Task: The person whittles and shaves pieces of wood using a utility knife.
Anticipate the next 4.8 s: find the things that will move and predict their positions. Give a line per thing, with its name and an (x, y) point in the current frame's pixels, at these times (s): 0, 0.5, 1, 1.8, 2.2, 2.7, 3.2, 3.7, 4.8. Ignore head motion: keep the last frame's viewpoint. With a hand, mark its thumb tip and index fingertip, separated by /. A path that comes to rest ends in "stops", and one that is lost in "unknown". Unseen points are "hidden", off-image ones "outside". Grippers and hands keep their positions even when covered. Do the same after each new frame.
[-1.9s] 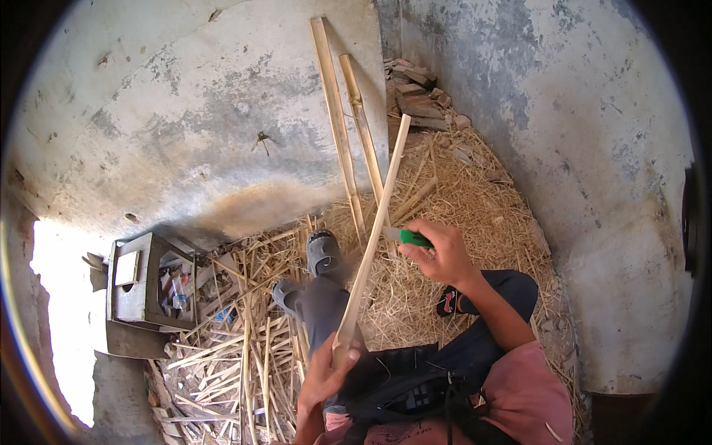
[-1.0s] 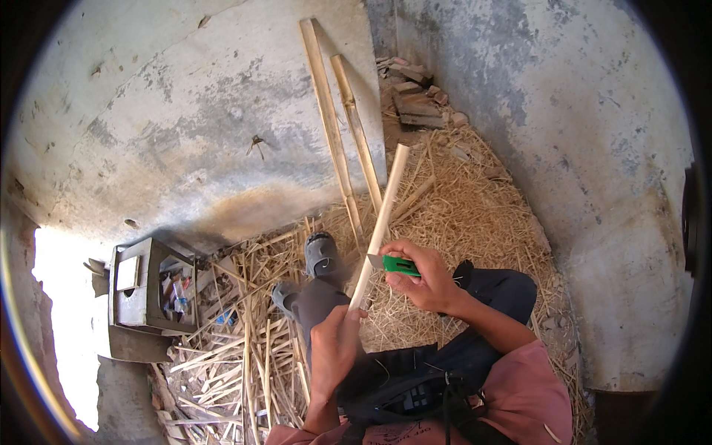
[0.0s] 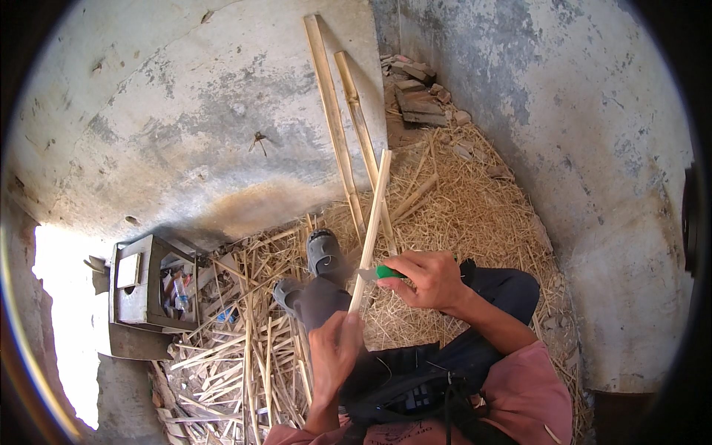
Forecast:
green utility knife: (387, 273) (384, 271) (469, 180) (376, 293) (375, 292) (467, 187) (378, 287) (374, 292) (375, 292)
thin shaved bamboo strip: (356, 300) (348, 316) (354, 345) (357, 305) (355, 305) (361, 344) (358, 310) stops
left hand: (350, 313)/(359, 327) (346, 324)/(353, 338) (352, 354)/(359, 361) (358, 310)/(355, 309) (355, 310)/(354, 309) (359, 348)/(360, 346) (354, 313)/(359, 320) (357, 312)/(355, 318) (359, 314)/(354, 315)
right hand: (380, 286)/(387, 267) (377, 281)/(386, 266) (462, 180)/(461, 182) (372, 304)/(374, 288) (370, 305)/(375, 286) (447, 191)/(451, 189) (370, 300)/(378, 283) stops

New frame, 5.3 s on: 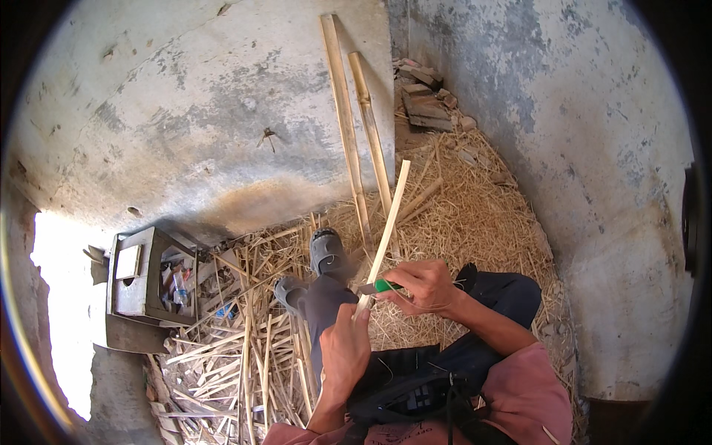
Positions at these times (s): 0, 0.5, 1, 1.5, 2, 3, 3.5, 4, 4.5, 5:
green utility knife: (384, 286) (421, 226) (475, 206) (459, 262) (545, 235) (524, 375) (473, 216) (404, 171) (407, 168) (453, 124)
thin shaved bamboo strip: (363, 307) (357, 337) (316, 342) (271, 313) (382, 158) hidden hidden hidden hidden hidden
shorter bamboo slat: (375, 150) (375, 150) (375, 150) (375, 150) (375, 150) (375, 150) (375, 150) (375, 150) (385, 137) (432, 94)
left hand: (363, 312)/(359, 315) (358, 340)/(356, 343) (316, 347)/(312, 343) (321, 308)/(322, 290) (336, 310)/(329, 291) (329, 286)/(319, 275) (337, 282)/(327, 271) (350, 249)/(340, 239) (364, 266)/(357, 258) (368, 260)/(361, 254)
right hand: (380, 296)/(386, 280) (413, 232)/(419, 221) (469, 231)/(477, 199) (439, 270)/(446, 239) (530, 243)/(537, 241) (517, 377)/(516, 377) (464, 216)/(464, 211) (395, 177)/(397, 170) (392, 169)/(396, 169) (435, 120)/(438, 118)

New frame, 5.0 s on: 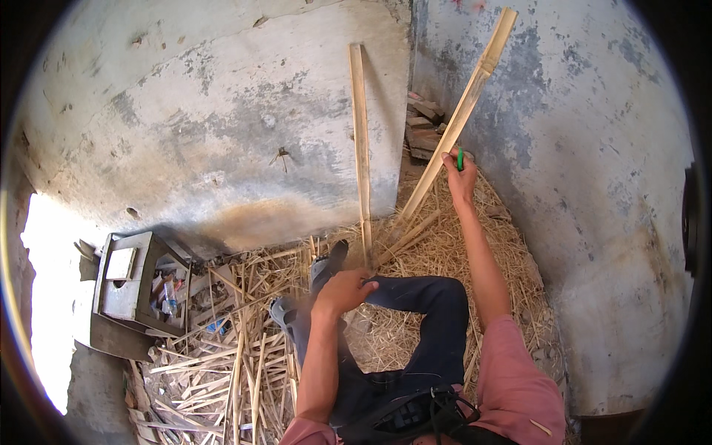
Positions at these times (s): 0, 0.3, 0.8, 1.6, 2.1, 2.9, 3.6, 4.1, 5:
green utility knife: (459, 159) (448, 166) (417, 189) (408, 211) (371, 201) (401, 159) (456, 175) (449, 205) (447, 231)
long wide bamboo slat: (362, 155) (362, 155) (362, 155) (362, 155) (362, 155) (375, 115) (413, 140) (401, 177) (417, 206)
shorter bamboo slat: (453, 131) (440, 130) (401, 164) (384, 191) stops
left hand: (376, 283)/(368, 277) (374, 280)/(366, 272) (375, 279)/(365, 274) (370, 278)/(362, 275) (372, 280)/(362, 277) (367, 247)/(331, 219) (342, 251)/(342, 252) (345, 302)/(355, 313) (376, 340)/(362, 320)
right hand: (444, 154)/(446, 153) (428, 162)/(432, 158) (402, 191)/(406, 189) (395, 210)/(397, 206) (367, 199)/(371, 192) (375, 157)/(380, 155) (421, 159)/(422, 153) (409, 208)/(410, 189) (410, 233)/(402, 209)

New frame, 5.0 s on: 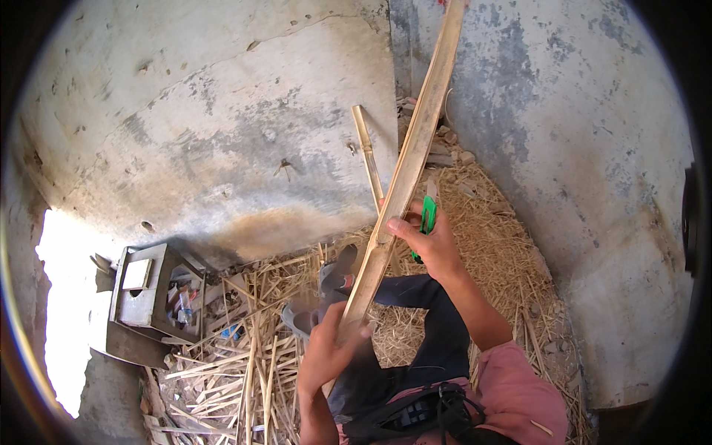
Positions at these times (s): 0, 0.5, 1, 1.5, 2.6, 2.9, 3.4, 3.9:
green utility knife: (426, 220) (419, 210) (434, 189) (373, 193) (202, 317) (283, 267) (373, 251) (435, 205)
long wide bamboo slat: (398, 200) (381, 207) (387, 202) (318, 191) (155, 304) (135, 287) (337, 218) (397, 215)
left hand: (367, 327)/(355, 310) (321, 362)/(305, 343) (304, 360)/(288, 344) (256, 355)/(222, 319) (188, 303)/(189, 292) (169, 315)/(177, 308) (303, 310)/(318, 320) (298, 360)/(271, 335)
right hand: (390, 224)/(383, 204) (383, 209)/(378, 198) (400, 182)/(394, 167) (342, 180)/(353, 191) (175, 320)/(167, 323) (251, 277)/(237, 275) (343, 246)/(333, 236) (409, 202)/(403, 210)

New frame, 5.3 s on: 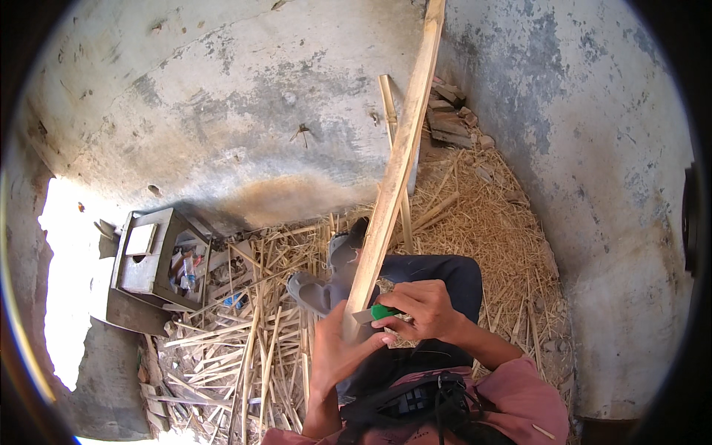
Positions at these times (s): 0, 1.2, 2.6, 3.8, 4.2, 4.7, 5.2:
green utility knife: (382, 313) hidden (400, 281) (405, 277) (398, 292) (417, 268) (388, 305)
long wide bamboo slat: (395, 184) (469, 212) (382, 187) (398, 200) (393, 196) (403, 206) (394, 203)
left hand: (393, 335)/(369, 309) (385, 358)/(368, 341) (355, 324)/(344, 312) (351, 342)/(344, 343) (354, 340)/(346, 342) (357, 346)/(347, 347) (354, 343)/(350, 339)
right hand: (376, 324)/(381, 303) (445, 226)/(443, 219) (387, 293)/(394, 269) (391, 287)/(398, 266) (391, 302)/(392, 278) (400, 282)/(404, 256) (384, 315)/(382, 290)

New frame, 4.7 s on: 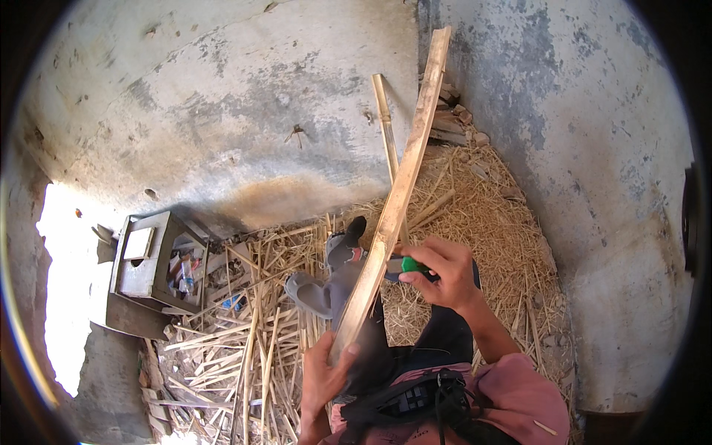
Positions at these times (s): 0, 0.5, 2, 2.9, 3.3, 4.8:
green utility knife: (412, 265) (385, 302) (400, 268) (411, 265) (422, 261) (431, 258)
long wide bamboo slat: (397, 204) (388, 201) (381, 227) (371, 234) (378, 246) (389, 244)
left hand: (355, 345)/(345, 345) (351, 342)/(348, 337) (355, 353)/(346, 351) (342, 349)/(322, 356) (345, 349)/(326, 353) (352, 350)/(327, 352)
right hand: (396, 279)/(399, 253) (380, 313)/(378, 287) (386, 276)/(399, 262) (390, 273)/(382, 260) (396, 273)/(396, 277) (399, 264)/(396, 259)

